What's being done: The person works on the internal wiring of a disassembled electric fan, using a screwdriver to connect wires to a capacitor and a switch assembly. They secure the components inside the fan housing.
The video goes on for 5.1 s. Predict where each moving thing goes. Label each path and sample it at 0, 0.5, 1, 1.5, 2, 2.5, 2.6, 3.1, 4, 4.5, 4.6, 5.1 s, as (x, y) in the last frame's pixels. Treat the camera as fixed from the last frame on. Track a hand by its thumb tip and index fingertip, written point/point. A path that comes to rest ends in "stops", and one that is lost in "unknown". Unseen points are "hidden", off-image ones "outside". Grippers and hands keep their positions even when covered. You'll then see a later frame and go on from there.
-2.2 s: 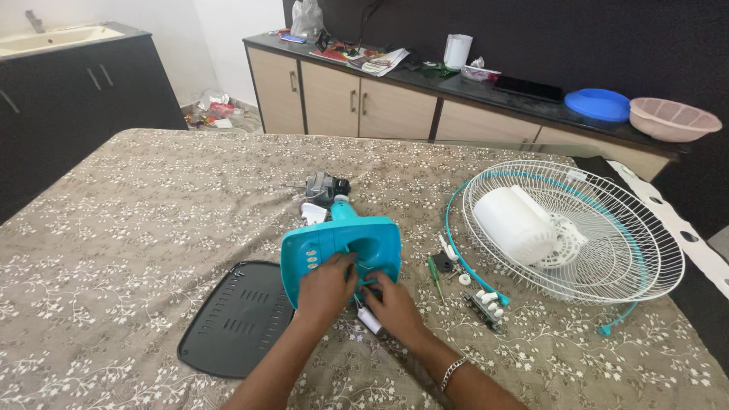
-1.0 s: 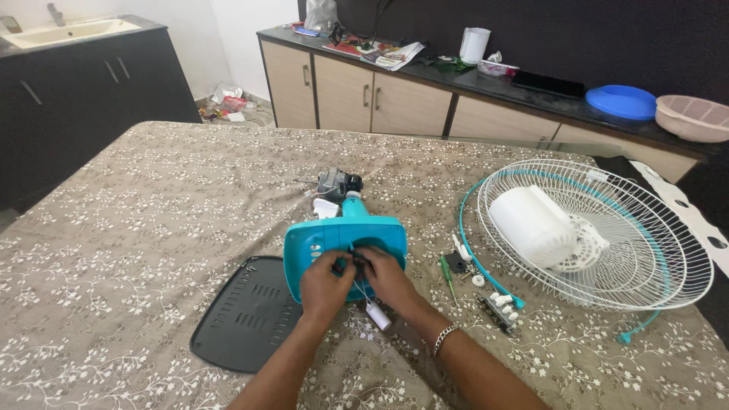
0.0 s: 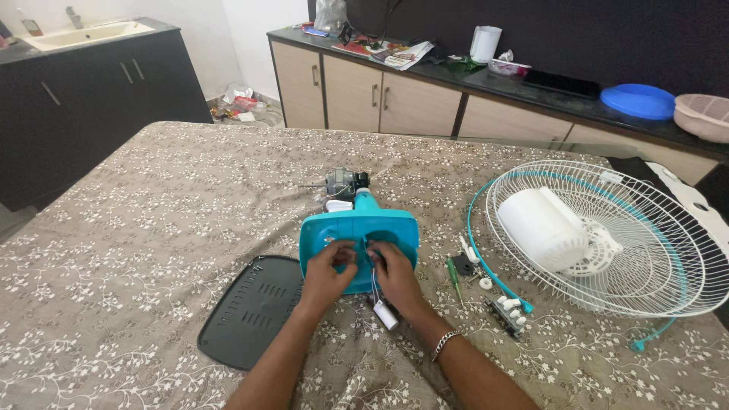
green-handled screwdriver: (454, 279) (454, 279) (454, 279) (454, 279) (454, 279) (454, 279) (454, 279) (454, 279) (446, 270) (413, 225) (408, 223) (377, 261)
left hand: (354, 263)/(353, 244) (358, 255)/(356, 251) (358, 260)/(355, 242) (359, 257)/(356, 255) (358, 251)/(352, 255) (357, 261)/(355, 245) (361, 257)/(361, 248) (365, 254)/(362, 248) (370, 251)/(366, 245) (362, 253)/(359, 245) (362, 252)/(359, 245) (354, 246)/(341, 251)
right hand: (372, 255)/(370, 247) (368, 256)/(369, 249) (372, 255)/(369, 248) (369, 256)/(369, 251) (369, 257)/(364, 248) (372, 254)/(368, 247) (373, 253)/(369, 247) (379, 257)/(386, 255) (439, 274)/(444, 257) (423, 225)/(428, 224) (408, 233)/(415, 232) (375, 264)/(372, 264)

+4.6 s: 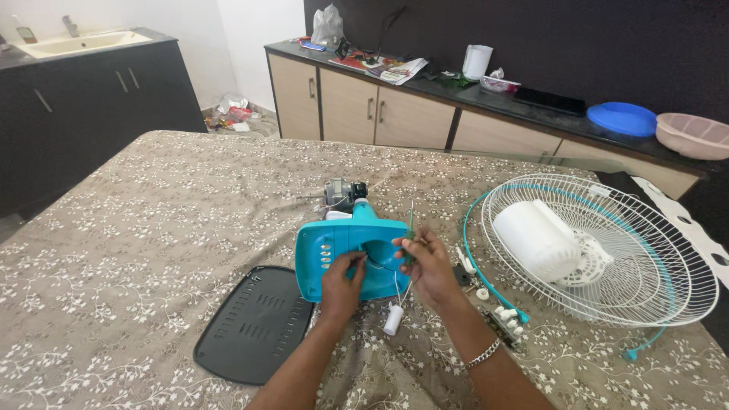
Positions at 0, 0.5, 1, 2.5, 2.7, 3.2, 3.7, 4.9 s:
green-handled screwdriver: (410, 232) (379, 270) (383, 271) (380, 270) stops
left hand: (364, 261)/(361, 254) (355, 256)/(343, 260) (351, 255)/(341, 254) (353, 253)/(349, 253) (351, 253)/(342, 251) (350, 254)/(338, 253) (349, 253)/(337, 254) (353, 256)/(340, 269)
right hand: (409, 242)/(416, 241) (377, 273)/(373, 273) (379, 275)/(380, 268) (377, 275)/(377, 268) stops

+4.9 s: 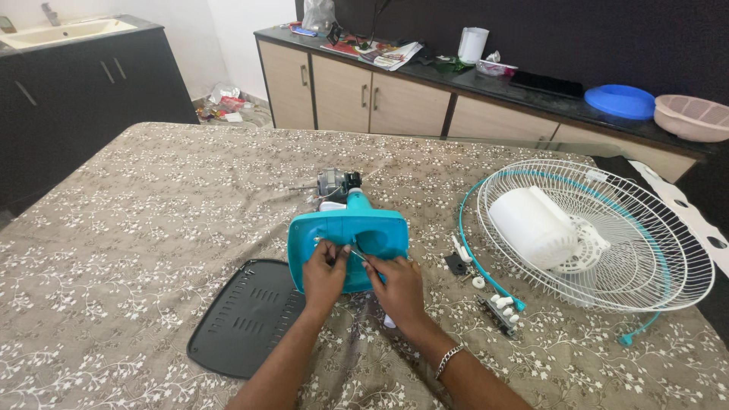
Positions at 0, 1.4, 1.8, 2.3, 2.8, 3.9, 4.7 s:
green-handled screwdriver: (370, 263) (436, 266) stops
left hand: (347, 248)/(333, 261) (354, 252)/(342, 253) (353, 249)/(336, 249) (350, 250)/(335, 245) (352, 251)/(333, 245) (348, 256)/(347, 252) (351, 259)/(349, 254)
right hand: (366, 266)/(365, 259) (369, 262)/(368, 247) (358, 255)/(357, 245) (360, 252)/(359, 240) (360, 254)/(357, 245) stops

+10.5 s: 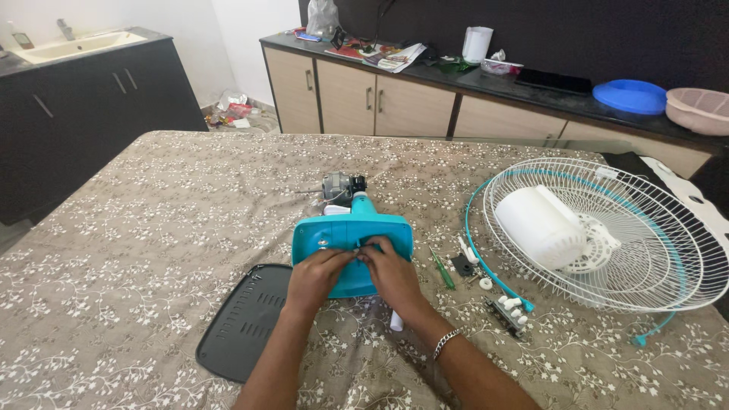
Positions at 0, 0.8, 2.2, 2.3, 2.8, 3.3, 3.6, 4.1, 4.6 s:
left hand: (345, 263)/(351, 255) (344, 252)/(342, 249) (345, 263)/(350, 255) (338, 268)/(352, 256) (347, 254)/(348, 253) (349, 249)/(352, 255) (339, 258)/(341, 247) (342, 264)/(352, 258) (356, 258)/(351, 254)

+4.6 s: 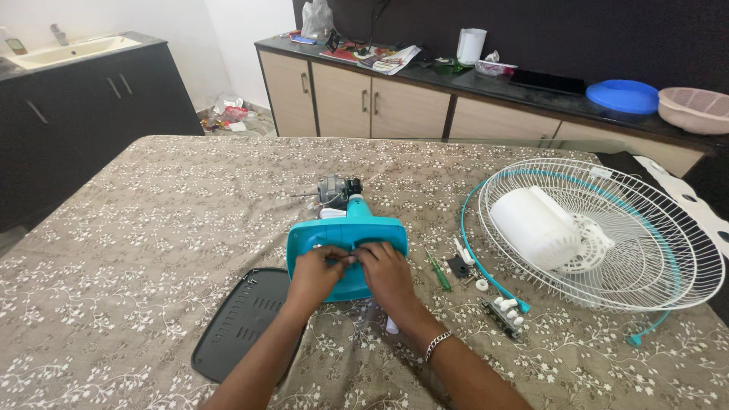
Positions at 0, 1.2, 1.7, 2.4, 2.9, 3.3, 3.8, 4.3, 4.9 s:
left hand: (351, 260)/(347, 256) (335, 269)/(346, 260) (335, 272)/(347, 265) (344, 264)/(343, 261) (346, 259)/(340, 258) (334, 268)/(345, 257) (346, 253)/(345, 258) (331, 267)/(342, 252) (347, 260)/(346, 260)

